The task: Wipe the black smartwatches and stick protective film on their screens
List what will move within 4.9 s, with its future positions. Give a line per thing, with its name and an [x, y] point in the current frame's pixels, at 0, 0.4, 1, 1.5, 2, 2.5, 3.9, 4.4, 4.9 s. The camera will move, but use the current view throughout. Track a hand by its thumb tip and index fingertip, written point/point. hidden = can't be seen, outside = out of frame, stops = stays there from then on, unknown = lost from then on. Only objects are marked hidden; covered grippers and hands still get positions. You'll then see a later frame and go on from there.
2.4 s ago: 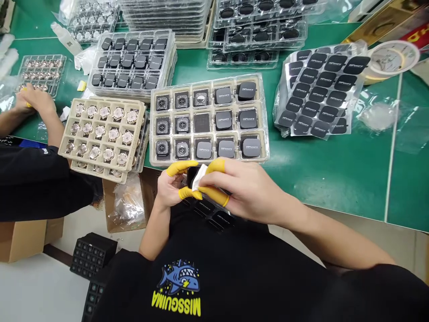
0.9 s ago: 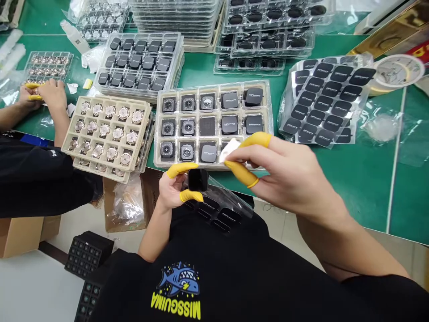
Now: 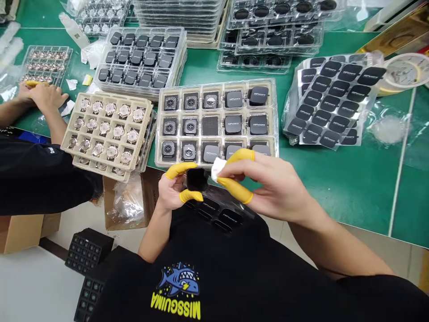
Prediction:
black square smartwatch: [196, 179] [198, 181] [213, 185] [211, 190] [213, 192] [218, 193] [214, 185] stops
small white wipe: [219, 169] [291, 159] [337, 168] stops
clear sheet of black screen films: [222, 209] [223, 203] [252, 203] [239, 190] [246, 191] [251, 179] [237, 169] stops
left hand: [201, 206]/[193, 167] [203, 208]/[193, 167] [219, 211]/[207, 170] [214, 216]/[213, 174] [220, 220]/[216, 176] [218, 220]/[219, 178] [219, 212]/[216, 170] stops
right hand: [224, 175]/[219, 181] [290, 166]/[295, 166] [294, 173]/[303, 161] [238, 176]/[235, 174] [234, 173]/[233, 171] [252, 147]/[252, 156] [226, 178]/[232, 187] [224, 179]/[230, 188] [225, 178]/[228, 186]

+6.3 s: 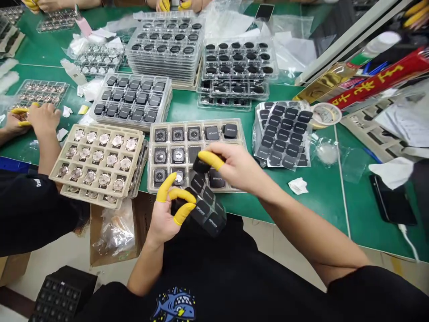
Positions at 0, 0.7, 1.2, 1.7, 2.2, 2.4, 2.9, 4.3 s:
black square smartwatch: [202, 165] [195, 155] [195, 155] [195, 155] [195, 155] [195, 155] [191, 146] [193, 154]
black square smartwatch: [194, 134] [196, 132] [193, 133] [224, 201] [211, 226] [192, 230] [178, 226] [171, 220]
clear sheet of black screen films: [205, 205] [190, 214] [202, 215] [230, 210] [222, 241] [217, 252] [204, 246] [213, 229]
black protective film with logo: [202, 165] [195, 155] [195, 155] [195, 155] [195, 155] [195, 155] hidden hidden
left hand: [192, 205]/[176, 172] [172, 206]/[163, 181] [188, 208]/[193, 195] [229, 223]/[221, 198] [211, 225]/[212, 219] [198, 230]/[200, 226] [180, 230]/[183, 220] [172, 224]/[169, 215]
right hand: [198, 156]/[198, 164] [195, 135]/[199, 130] [196, 137]/[202, 130] [220, 212]/[224, 206] [218, 225]/[211, 214] [214, 166]/[215, 164] [190, 143]/[198, 141] [197, 148]/[187, 156]

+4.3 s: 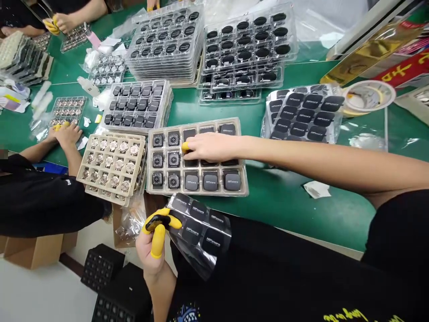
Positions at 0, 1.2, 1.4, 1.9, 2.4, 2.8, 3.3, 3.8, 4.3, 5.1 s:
black square smartwatch: [158, 223] [153, 244] [151, 247] [165, 210] [188, 173] [209, 161] [214, 175] [236, 178] [240, 160] [226, 159]
small white wipe: [316, 190] [316, 190] [316, 190] [316, 190] [316, 190] [316, 190] [316, 190] [316, 190] [316, 190] [300, 160]
clear sheet of black screen films: [199, 233] [191, 262] [189, 261] [198, 239] [205, 201] [226, 200] [230, 219] [262, 212] [272, 196] [244, 185]
left hand: [161, 226]/[162, 217] [153, 252]/[159, 234] [152, 253]/[157, 235] [164, 214]/[159, 195] [189, 174]/[188, 161] [211, 173]/[210, 158] [219, 188]/[212, 169] [246, 189]/[238, 167] [252, 177]/[244, 149] [239, 175]/[230, 151]
right hand: [193, 152]/[185, 160] [191, 154]/[188, 165] [188, 152]/[183, 154] [191, 157]/[189, 151] [201, 159]/[191, 151] [218, 158]/[207, 155] [228, 164]/[221, 165] [352, 135]/[350, 143] [390, 129]/[418, 121] [304, 165]/[303, 158]

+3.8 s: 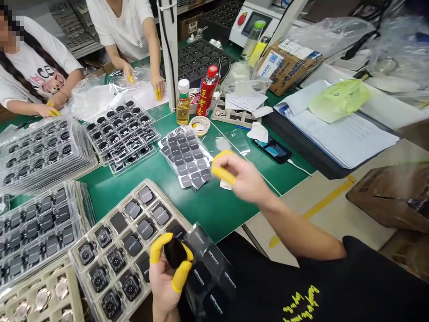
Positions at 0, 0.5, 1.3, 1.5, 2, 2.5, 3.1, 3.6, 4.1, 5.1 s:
black square smartwatch: [174, 252] [160, 248] [155, 244] [154, 252] [149, 257] [145, 263] [140, 255] [142, 255] [141, 264] [135, 272]
small white wipe: [226, 184] [226, 184] [200, 199] [161, 265] [142, 248] [138, 265] [138, 269] [133, 240] [130, 270] [132, 268]
clear sheet of black screen films: [209, 272] [200, 260] [181, 260] [180, 282] [171, 285] [169, 291] [164, 287] [166, 285] [169, 291] [157, 294]
left hand: [187, 259]/[171, 237] [178, 253]/[157, 233] [172, 255]/[154, 231] [170, 270]/[154, 233] [163, 270]/[149, 237] [166, 272]/[150, 236] [156, 271]/[139, 238] [154, 275]/[141, 239] [161, 278]/[143, 239] [150, 298]/[138, 248]
right hand: [207, 170]/[211, 172] [224, 140]/[228, 131] [204, 200]/[200, 197] [166, 255]/[161, 261] [149, 234]/[148, 243] [147, 252]/[143, 262] [141, 258]/[144, 261] [139, 229]/[143, 235] [133, 257]/[140, 260] unknown

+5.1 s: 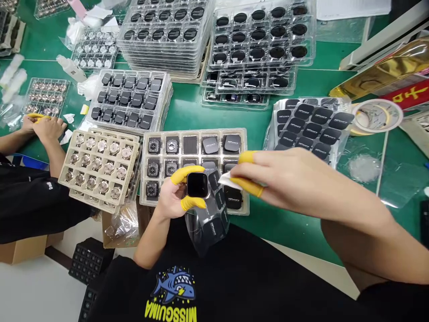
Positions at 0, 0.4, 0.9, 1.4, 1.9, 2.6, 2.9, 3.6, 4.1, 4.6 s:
black square smartwatch: [197, 185] [206, 189] [204, 190] [204, 189] [201, 189] [203, 188] [199, 188] [206, 196] [197, 203] [177, 209]
small white wipe: [205, 182] [207, 182] [233, 177] [206, 185] [237, 182] [205, 176] [224, 177] [208, 202] [200, 214] [287, 180]
clear sheet of black screen films: [209, 215] [221, 223] [222, 216] [221, 223] [220, 212] [221, 225] [221, 216] [223, 226] [215, 235] [199, 230]
left hand: [205, 212]/[205, 171] [210, 219]/[212, 172] [206, 219]/[207, 175] [209, 218]/[210, 173] [204, 219]/[205, 174] [206, 216]/[206, 175] [204, 216]/[202, 174] [212, 228]/[208, 182] [202, 236]/[201, 189] [182, 236]/[181, 193]

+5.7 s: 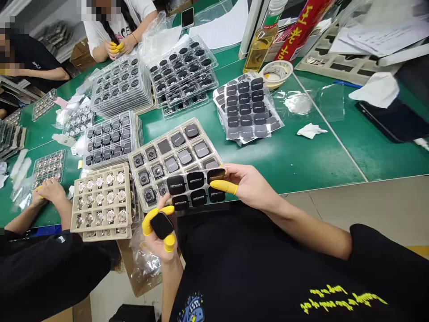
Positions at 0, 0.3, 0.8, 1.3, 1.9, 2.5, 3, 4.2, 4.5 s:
black square smartwatch: [162, 224] [155, 219] [166, 219] [170, 216] [172, 211] [169, 201] [178, 197] stops
clear sheet of black screen films: [194, 188] [197, 200] [197, 207] [195, 202] [193, 199] [193, 194] [198, 201] [198, 195] [199, 196]
black protective film with logo: [216, 175] [211, 182] [205, 187] [201, 187] [201, 186] [209, 185] [165, 192] [169, 192] [171, 193]
left hand: [173, 212]/[167, 196] [161, 226]/[154, 203] [168, 236]/[163, 206] [175, 231]/[167, 203] [181, 227]/[172, 198] [183, 216]/[169, 190] [194, 215]/[177, 186] [190, 218]/[176, 184] [188, 217]/[176, 185]
right hand: [207, 190]/[212, 184] [203, 196]/[213, 196] [199, 197]/[216, 198] [200, 192]/[206, 189] [204, 182]/[201, 186] [206, 176]/[215, 180] [156, 192]/[174, 187] [168, 189]/[172, 190] [169, 189]/[172, 190]

